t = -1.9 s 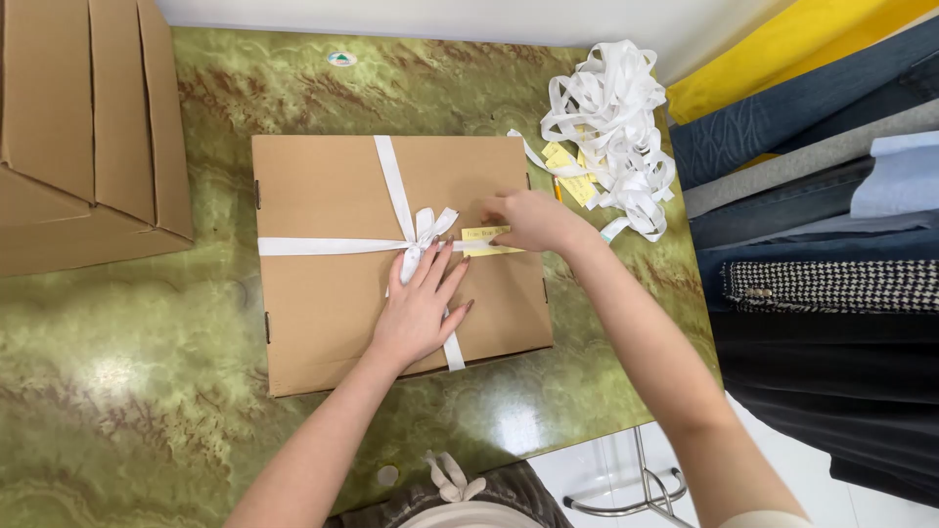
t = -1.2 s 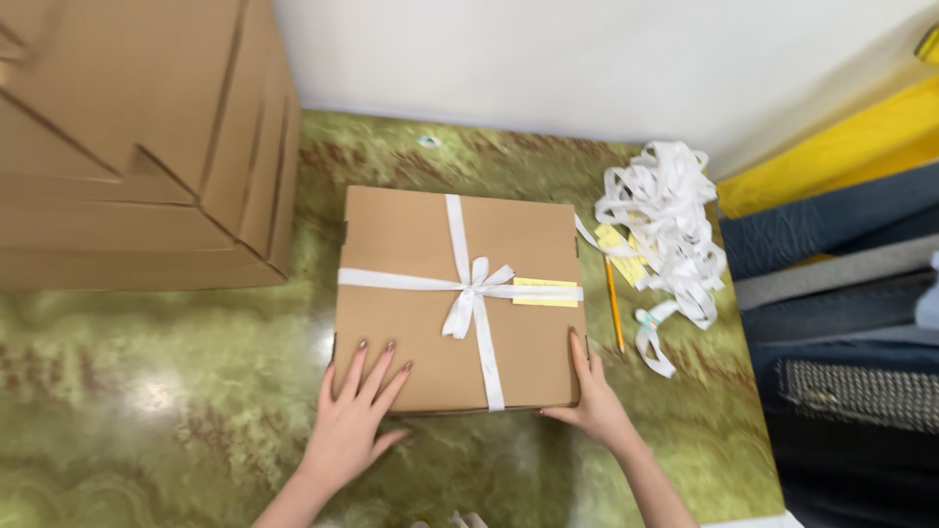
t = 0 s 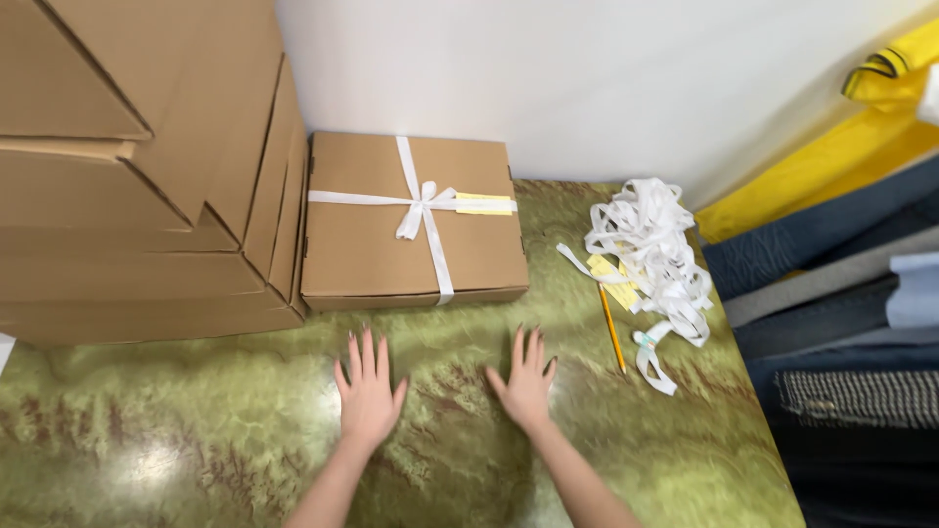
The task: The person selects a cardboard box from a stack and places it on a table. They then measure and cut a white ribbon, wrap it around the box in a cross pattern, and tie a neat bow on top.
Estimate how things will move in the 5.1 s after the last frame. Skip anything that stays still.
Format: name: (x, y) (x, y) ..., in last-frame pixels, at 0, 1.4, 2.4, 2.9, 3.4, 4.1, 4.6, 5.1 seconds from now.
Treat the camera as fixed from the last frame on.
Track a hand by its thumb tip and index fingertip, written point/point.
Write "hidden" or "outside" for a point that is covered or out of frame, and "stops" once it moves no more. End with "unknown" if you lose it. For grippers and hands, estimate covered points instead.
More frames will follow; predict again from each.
left hand: (409, 374)/(382, 334) outside unknown
right hand: (485, 364)/(523, 325) outside/(374, 402) unknown

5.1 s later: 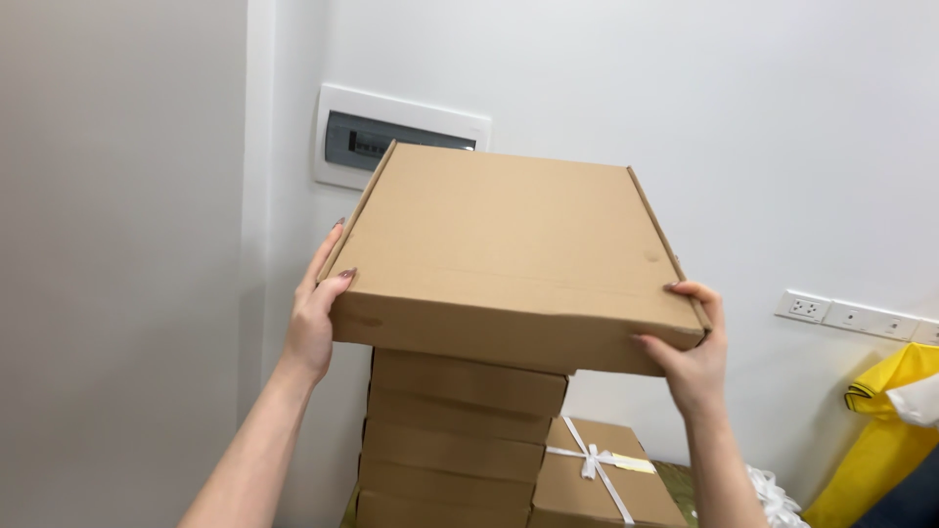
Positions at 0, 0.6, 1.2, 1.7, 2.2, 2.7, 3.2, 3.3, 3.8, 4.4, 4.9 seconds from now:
plain cardboard box: (511, 252) (532, 396) (566, 521) outside outside outside outside stops
left hand: (357, 280)/(346, 220) outside/(365, 527) outside outside outside outside outside outside outside outside outside
right hand: (631, 336)/(681, 289) outside outside outside outside outside outside outside outside outside outside

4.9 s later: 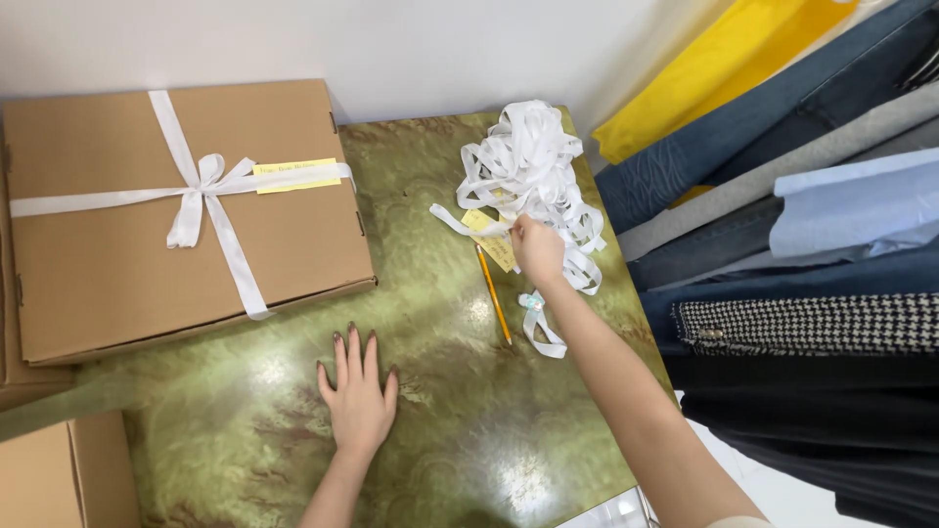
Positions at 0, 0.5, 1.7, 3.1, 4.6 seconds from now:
long white ribbon: (516, 232) (542, 290) (476, 358) (438, 396) (380, 394)
left hand: (392, 371)/(373, 336) (549, 330)/(481, 256) (274, 397)/(326, 422) (444, 408)/(477, 449) (312, 428)/(337, 458)
right hand: (518, 230)/(517, 236) (545, 295)/(539, 286) (650, 264)/(636, 301) (522, 361)/(510, 363) (518, 408)/(526, 411)

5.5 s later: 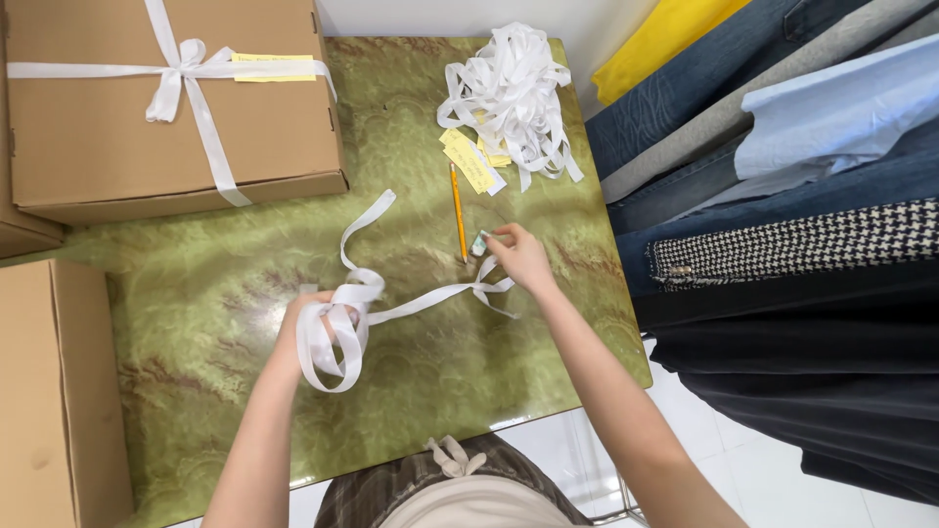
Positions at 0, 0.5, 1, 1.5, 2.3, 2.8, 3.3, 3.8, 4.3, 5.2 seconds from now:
long white ribbon: (367, 308) (364, 311) (352, 299) (350, 298) (403, 289) (381, 294) (384, 257) (355, 247) (341, 236) (343, 273)
yellow pencil: (458, 213) (459, 198) (480, 157) (497, 166) stops
small white and blue eraser: (480, 243) (495, 219) (509, 199) (520, 181) stops
left hand: (354, 309)/(352, 308) (357, 318)/(353, 310) (339, 307)/(339, 303) (330, 293)/(328, 289) (271, 327)/(271, 301) (266, 356)/(234, 317) (389, 313)/(365, 300) (108, 284)/(103, 279) (276, 316)/(244, 285) (103, 308)/(85, 297)
right hand: (480, 243)/(490, 235) (463, 238)/(475, 221) (498, 189)/(508, 178) (433, 297)/(428, 253) (599, 238)/(625, 221) (400, 301)/(403, 292) (420, 274)/(418, 273) (506, 221)/(504, 225) (474, 235)/(490, 200) (549, 217)/(552, 214)

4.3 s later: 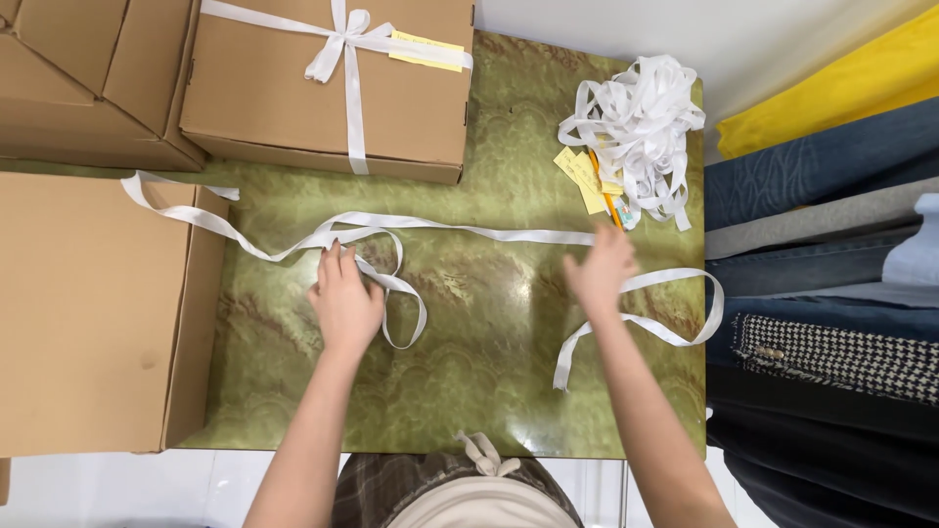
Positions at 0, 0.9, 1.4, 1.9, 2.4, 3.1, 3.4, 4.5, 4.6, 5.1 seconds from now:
long white ribbon: (448, 227) (439, 265) (450, 269) (449, 257) (449, 261) (458, 272) (453, 260) (443, 279) (442, 279) (456, 280)
left hand: (371, 287)/(352, 251) (229, 239)/(218, 225) (361, 279)/(371, 240) (323, 255)/(322, 249) (269, 244)/(240, 215) (380, 263)/(381, 255) (358, 256)/(353, 250) (305, 289)/(284, 251) (313, 295)/(291, 248) (382, 302)/(357, 271)
right hand: (570, 259)/(597, 229) (645, 260)/(649, 257) (512, 273)/(503, 238) (544, 269)/(547, 267) (599, 266)/(607, 263) (530, 278)/(525, 256) (539, 271)/(545, 268) (554, 290)/(569, 274) (555, 293)/(569, 277) (560, 301)/(575, 282)

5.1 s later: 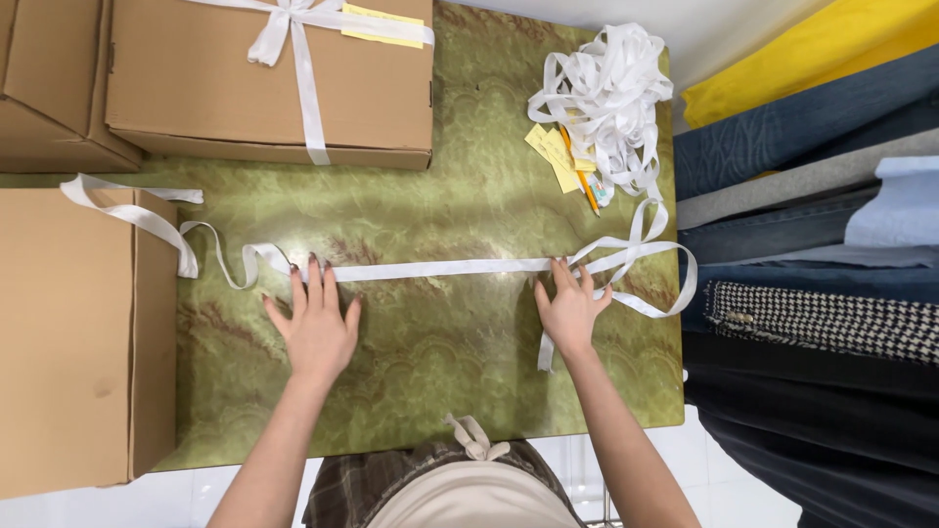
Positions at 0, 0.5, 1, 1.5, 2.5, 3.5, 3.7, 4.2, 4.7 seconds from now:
plain cardboard box: (76, 337) (76, 337) (76, 337) (76, 337) (76, 337) (76, 337) (76, 337) (19, 336) outside
long white ribbon: (433, 268) (429, 259) (430, 254) (427, 254) (406, 252) (419, 247) stops
left hand: (357, 300)/(327, 269) (315, 280)/(286, 251) (347, 278)/(316, 247) (310, 278)/(281, 249) (296, 294)/(258, 265) outside outside outside outside
right hand: (540, 284)/(553, 263) (542, 281)/(564, 259) (522, 280)/(549, 257) (508, 279)/(536, 257) (493, 293)/(520, 269) (236, 469)/(272, 396) (124, 464)/(188, 387) outside/(41, 400) outside

